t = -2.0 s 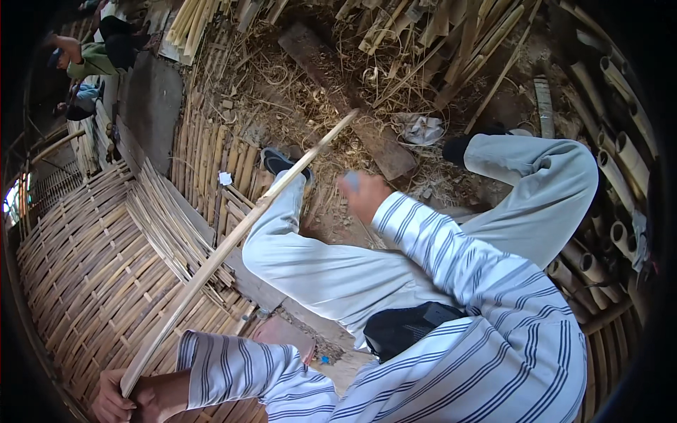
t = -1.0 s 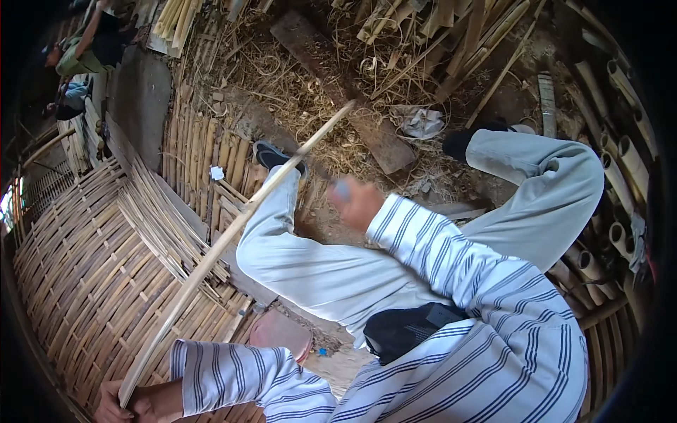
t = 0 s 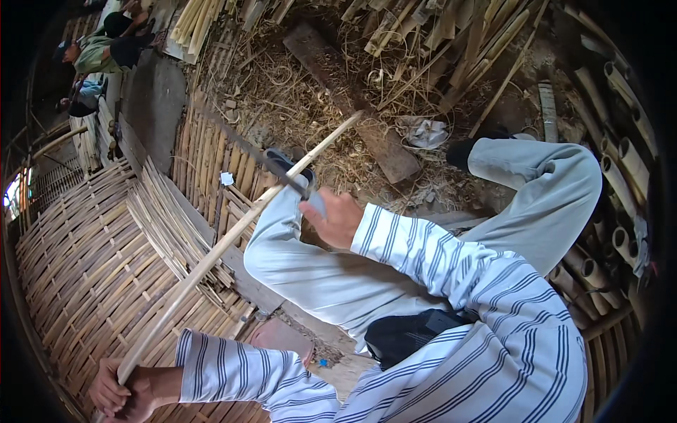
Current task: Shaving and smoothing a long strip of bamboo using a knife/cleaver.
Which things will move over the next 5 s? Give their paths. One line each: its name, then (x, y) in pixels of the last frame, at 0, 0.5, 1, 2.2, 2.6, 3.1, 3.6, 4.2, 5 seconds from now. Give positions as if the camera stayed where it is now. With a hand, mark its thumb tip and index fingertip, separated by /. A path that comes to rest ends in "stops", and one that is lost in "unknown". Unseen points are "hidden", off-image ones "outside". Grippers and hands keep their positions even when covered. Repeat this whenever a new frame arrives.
shaved pale bamboo strip: (231, 237) (238, 242) (234, 240) (215, 242) (190, 240) (194, 258) (207, 235) (205, 214) (191, 224)
long knife with pale blue-grey handle: (264, 161) (258, 182) (320, 145) (350, 123) (291, 162) (314, 207) (317, 156) (364, 129) (356, 133)
left hand: outside/(114, 408) outside/(126, 420) outside outside/(107, 417) unknown
right hand: (311, 197)/(328, 200) (304, 235)/(327, 232) (344, 182)/(354, 192) (370, 155)/(380, 166) (334, 199)/(347, 195) (331, 230)/(339, 211) (352, 185)/(364, 180) (373, 161)/(385, 164) (370, 163)/(382, 155)

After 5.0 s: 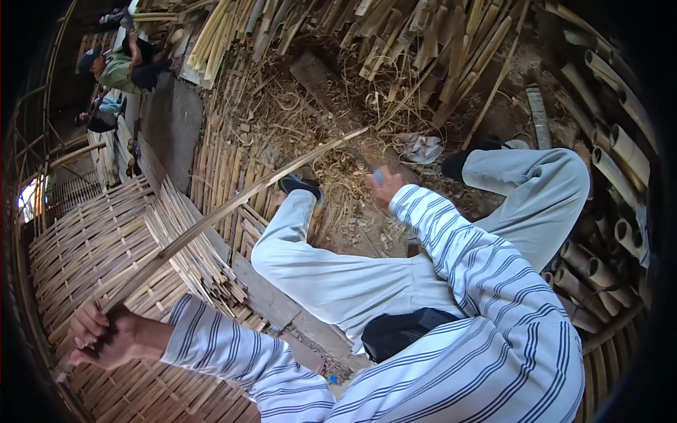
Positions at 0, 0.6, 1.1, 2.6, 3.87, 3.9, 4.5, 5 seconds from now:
shaved pale bamboo strip: (209, 220) (174, 172) (163, 133) (164, 79) (206, 76) (202, 80) (163, 232) (262, 301)
long knife with pale blue-grey handle: (358, 152) (361, 138) (430, 102) (420, 103) (418, 102) (419, 102) (426, 107) (428, 111)
left hand: (73, 359)/(90, 343) (40, 313)/(49, 286) (49, 232)/(48, 203) (33, 178)/(29, 132) (121, 137)/(122, 130) (118, 141)/(118, 134) (133, 320)/(132, 314) (292, 340)/(292, 341)
right hand: (371, 179)/(382, 172) (372, 161)/(382, 166) (441, 140)/(440, 159) (435, 134)/(432, 154) (434, 130)/(432, 149) (434, 130)/(432, 149) (445, 125)/(441, 146) (446, 123)/(445, 143)

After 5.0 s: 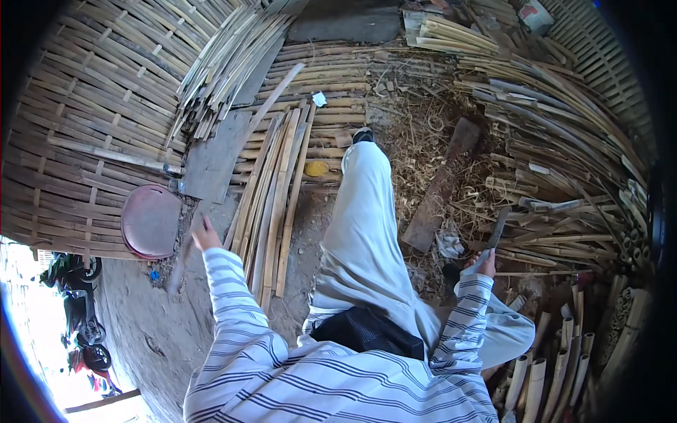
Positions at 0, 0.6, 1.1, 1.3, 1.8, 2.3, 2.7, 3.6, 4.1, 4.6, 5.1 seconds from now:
shaved pale bamboo strip: (231, 159) (250, 196) (252, 187) (252, 192) hidden hidden hidden hidden hidden hidden hidden
rough bamboo strip with knots: hidden hidden hidden hidden hidden hidden (579, 216) (577, 201) (577, 200) (574, 213) (569, 215)
long knife with pale blue-grey handle: (497, 233) (497, 233) (505, 239) (522, 240) (570, 254) (543, 302) (545, 296) (546, 293) (545, 294) (546, 293) (546, 282)
left hand: (207, 214)/(203, 214) (238, 244)/(236, 255) (227, 242)/(228, 247) (257, 243)/(257, 249) (268, 137)/(278, 145) (550, 124)/(546, 127) (551, 212)/(547, 209) (547, 199)/(542, 182) (542, 206)/(541, 195) (536, 217)/(536, 207) (509, 241)/(511, 227)
right hand: (495, 248)/(482, 254) (497, 250)/(483, 256) (501, 254)/(487, 259) (514, 260)/(506, 266) (547, 264)/(545, 263) (556, 300)/(552, 305) (559, 293)/(555, 296) (559, 287)/(555, 290) (558, 291)/(555, 294) (558, 287)/(556, 290) (557, 285)/(554, 288)

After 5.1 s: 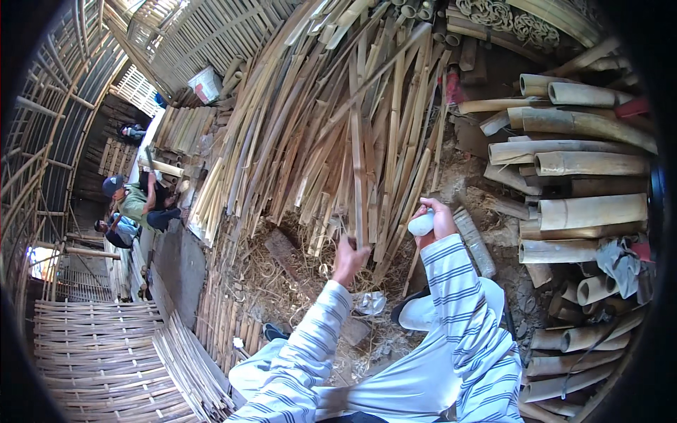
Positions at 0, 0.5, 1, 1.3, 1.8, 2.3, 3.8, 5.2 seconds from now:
rough bamboo strip with knots: (358, 153) (359, 198) (288, 147) (269, 153) (190, 262) (183, 358) (168, 335) (183, 353)
long knife with pale blue-grey handle: (422, 223) (435, 225) (428, 224) (431, 225) (445, 216) (432, 222) (452, 244) (286, 314)
left hand: (377, 249)/(364, 241) (364, 290)/(357, 271) (237, 253)/(234, 244) (171, 287)/(168, 272) (68, 393)/(57, 374) (98, 385)/(97, 377) (55, 333)/(57, 323) (90, 370)/(97, 371)
right hand: (434, 199)/(437, 204) (438, 201)/(442, 205) (430, 200)/(434, 205) (433, 200)/(436, 205) (445, 196)/(450, 202) (427, 206)/(431, 208) (439, 221)/(442, 228) (306, 342)/(320, 336)

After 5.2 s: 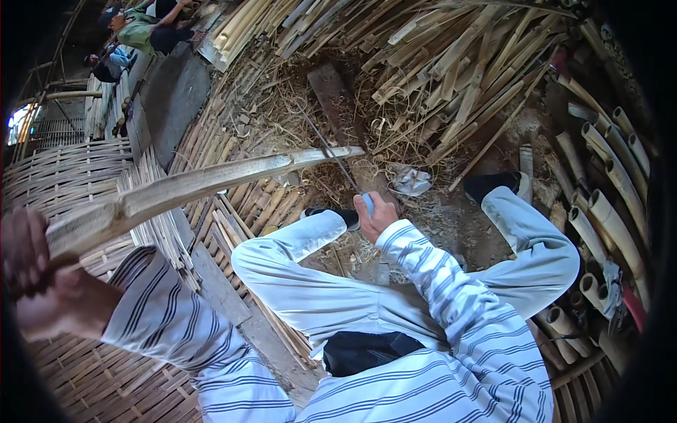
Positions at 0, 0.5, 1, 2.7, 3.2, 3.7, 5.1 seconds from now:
long knife with pale blue-grey handle: (335, 157) (332, 177) (283, 176) (350, 167) (346, 170) (317, 147) (349, 160)
right hand: (354, 201)/(366, 198) (352, 212)/(364, 212) (333, 217)/(344, 217) (345, 206)/(360, 208) (362, 198)/(372, 208) (349, 207)/(360, 201) (355, 192)/(359, 201)

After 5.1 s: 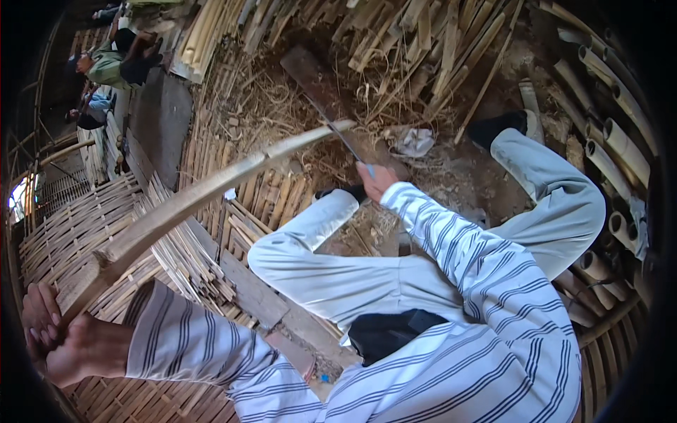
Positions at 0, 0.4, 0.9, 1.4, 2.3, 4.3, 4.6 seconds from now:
rough bamboo strip with knots: (196, 196) (186, 206) (145, 218) (146, 194) (202, 186) (201, 205) (210, 201)
long knife with pale blue-grey handle: (341, 137) (359, 141) (295, 109) (342, 126) (313, 159) (309, 151) (342, 128)
right hand: (354, 169)/(362, 177) (369, 165)/(380, 178) (336, 170)/(350, 153) (369, 173)/(384, 165) (334, 179)/(345, 182) (344, 176)/(355, 178) (352, 164)/(364, 167)

